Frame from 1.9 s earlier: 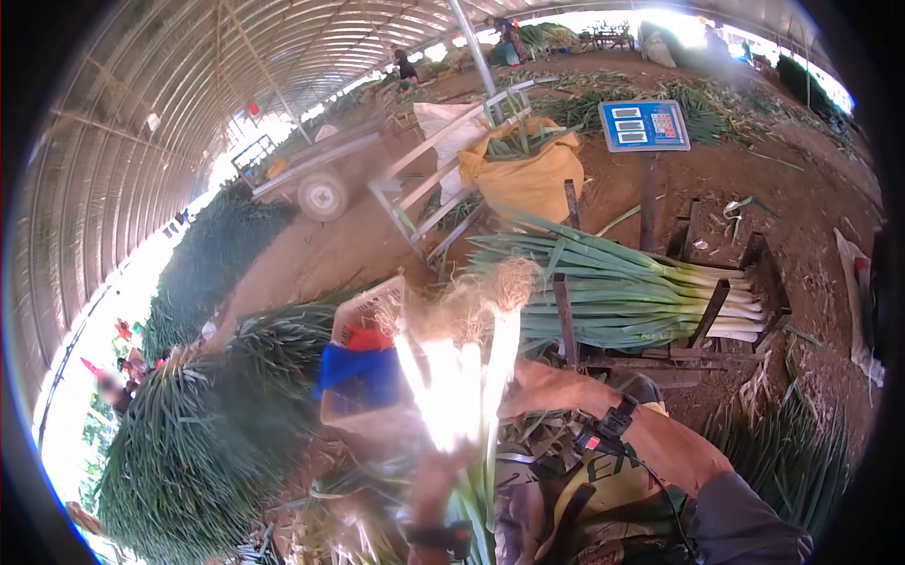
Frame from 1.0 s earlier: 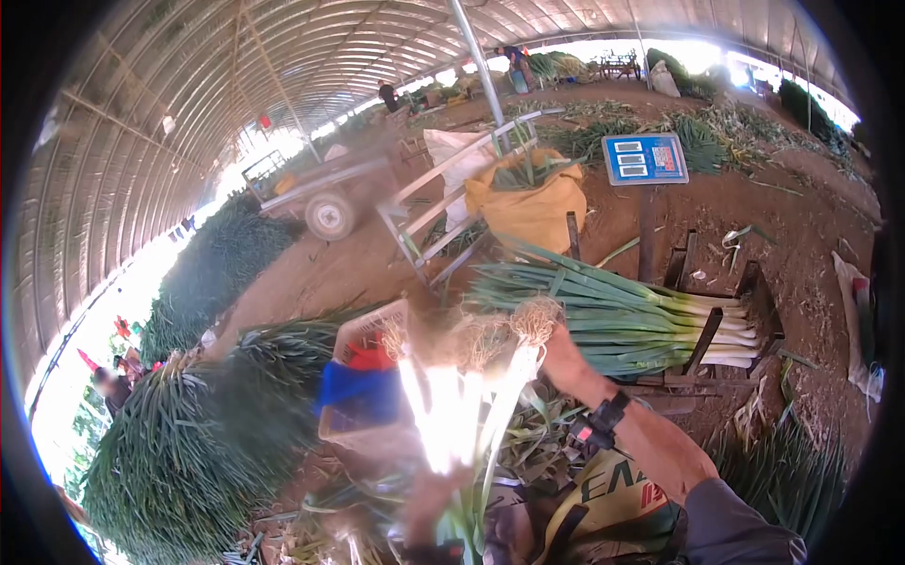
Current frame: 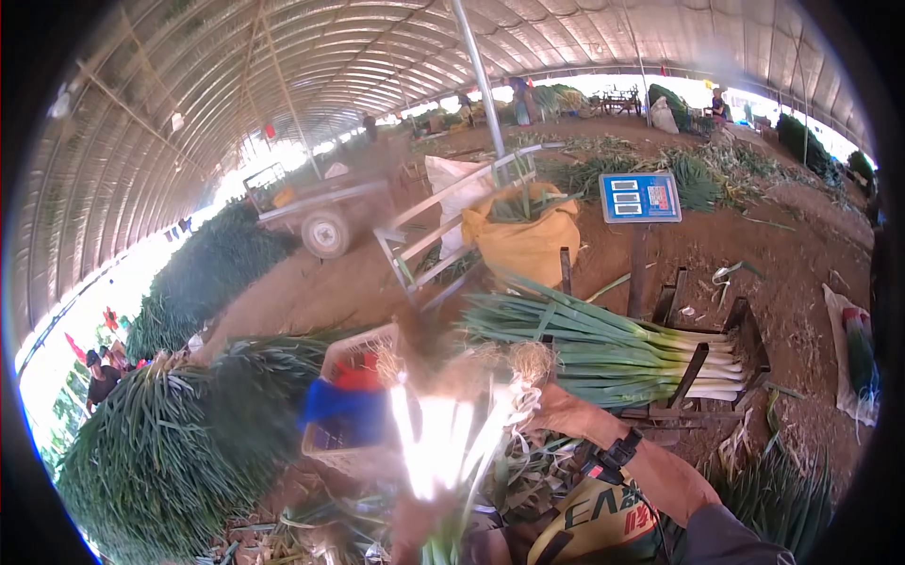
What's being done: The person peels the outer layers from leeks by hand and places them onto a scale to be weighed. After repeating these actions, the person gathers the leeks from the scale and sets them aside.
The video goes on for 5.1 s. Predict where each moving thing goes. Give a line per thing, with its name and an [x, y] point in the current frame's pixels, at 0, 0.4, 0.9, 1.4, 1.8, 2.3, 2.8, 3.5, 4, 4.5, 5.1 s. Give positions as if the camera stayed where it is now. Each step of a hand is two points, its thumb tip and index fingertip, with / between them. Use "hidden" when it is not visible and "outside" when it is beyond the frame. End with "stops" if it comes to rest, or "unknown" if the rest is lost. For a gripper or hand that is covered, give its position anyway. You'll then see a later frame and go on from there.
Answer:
bunch of leeks with roots: [441, 459] [443, 463] [445, 463] [449, 467] [447, 466] [453, 467] [453, 470] [464, 474] [466, 470] [474, 468] [483, 480]
leek outer layer strip: [520, 404] [558, 388] [582, 381] [566, 389] [634, 311] hidden hidden hidden hidden hidden hidden
leek outer layer strip: hidden hidden hidden hidden hidden [527, 420] [605, 375] hidden hidden hidden hidden
left hand: [450, 499]/[447, 485] [454, 496]/[445, 485] [449, 503]/[444, 490] [454, 503]/[443, 489] [456, 504]/[442, 490] [460, 503]/[439, 486] [461, 501]/[438, 488] [477, 496]/[448, 487] [468, 496]/[444, 484] [472, 495]/[448, 484] [485, 496]/[458, 490]
right hand: [514, 426]/[514, 410] [558, 358]/[551, 362] [582, 373]/[574, 351] [579, 361]/[573, 352] [650, 286]/[642, 282] [538, 407]/[532, 393] [599, 344]/[597, 333] [491, 445]/[486, 438] [565, 308]/[567, 300] [510, 406]/[510, 392] [499, 439]/[488, 427]

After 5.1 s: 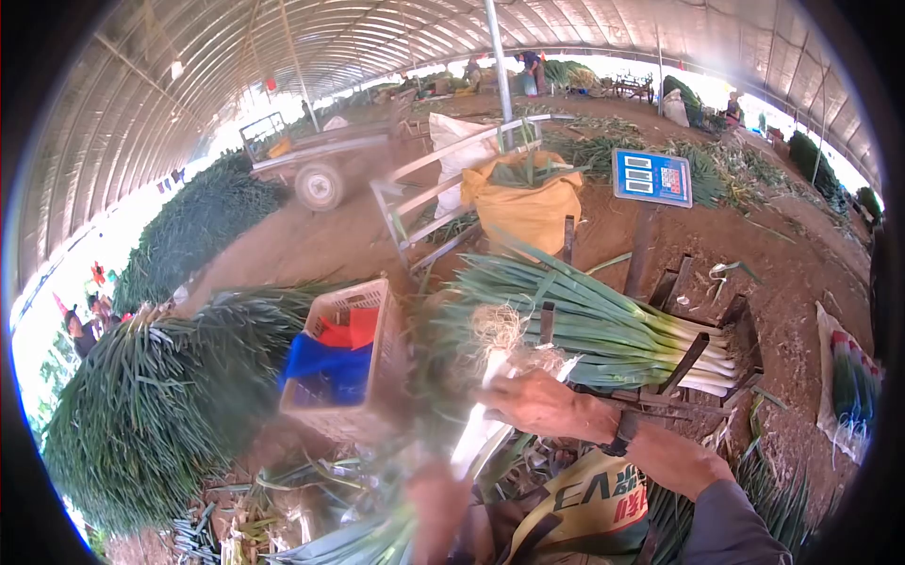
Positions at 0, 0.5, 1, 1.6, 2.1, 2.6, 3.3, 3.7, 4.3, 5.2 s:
bunch of leeks with roots: [471, 452] [478, 447] [431, 435] [411, 432] [385, 437] [385, 442] [391, 457] [382, 442] [405, 427] [412, 430]
left hand: [472, 470]/[444, 462] [476, 472]/[447, 467] [444, 470]/[438, 462] [419, 480]/[414, 464] [396, 478]/[391, 463] [396, 484]/[393, 467] [347, 475]/[340, 464] [370, 452]/[374, 451] [394, 457]/[387, 435] [385, 446]/[394, 432]
right hand: [495, 411]/[484, 395] [571, 263]/[574, 255] [505, 443]/[511, 425] [460, 389]/[453, 387] [439, 402]/[433, 392] [384, 427]/[378, 412] [392, 417]/[394, 398] [388, 417]/[387, 399] [401, 409]/[406, 391] [409, 408]/[411, 399]

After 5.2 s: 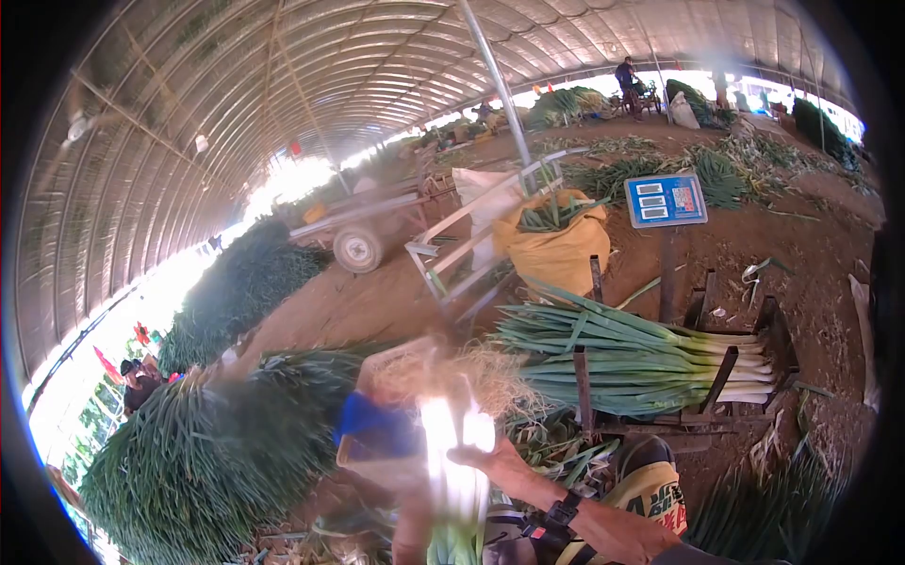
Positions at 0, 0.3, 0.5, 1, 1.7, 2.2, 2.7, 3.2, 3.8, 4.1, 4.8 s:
bunch of leeks with roots: [458, 473] [461, 471] [462, 472] [468, 472] [477, 469] [482, 455] [487, 453] [463, 407] [451, 349] [542, 252] [682, 259]
left hand: [433, 488]/[442, 476] [439, 492]/[437, 478] [451, 492]/[443, 477] [457, 491]/[447, 475] [500, 497]/[457, 468] [513, 492]/[470, 450] [504, 490]/[480, 454] [471, 464]/[450, 445] [441, 383]/[434, 387] [514, 304]/[505, 283] [689, 295]/[697, 283]
right hand: [453, 454]/[456, 446] [455, 453]/[458, 445] [457, 457]/[460, 448] [470, 463]/[469, 446] [478, 457]/[475, 451] [483, 454]/[481, 447] [477, 472]/[474, 468] [558, 477]/[544, 461] [560, 447]/[564, 434] [540, 257]/[532, 229] [723, 301]/[717, 281]

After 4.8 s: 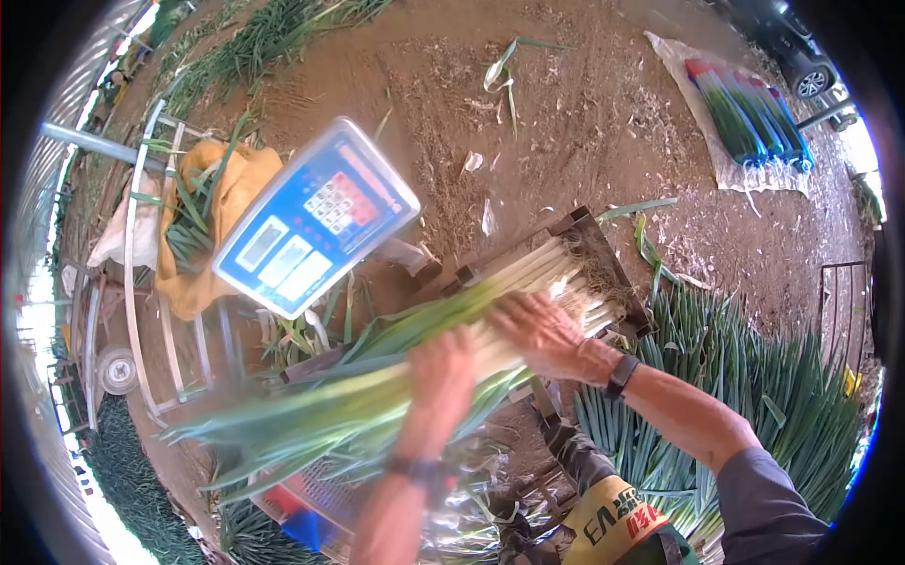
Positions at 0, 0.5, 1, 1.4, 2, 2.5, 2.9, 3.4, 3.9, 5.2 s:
bunch of leeks with roots: [417, 379] [460, 319] stops
left hand: [453, 368]/[454, 328] [513, 318]/[503, 279] [455, 343]/[435, 311] [448, 341]/[436, 310] [447, 363]/[439, 357] [443, 360]/[445, 357] [340, 439]/[343, 430] [365, 470]/[342, 446] [442, 371]/[443, 341] [431, 377]/[425, 350]
right hand: [512, 337]/[489, 311] [568, 268]/[549, 248] [551, 293]/[547, 253] [541, 300]/[532, 264] [543, 284]/[534, 270] [540, 282]/[535, 270] [543, 281]/[535, 270] [546, 293]/[528, 270] [543, 292]/[528, 271] [539, 292]/[526, 271]

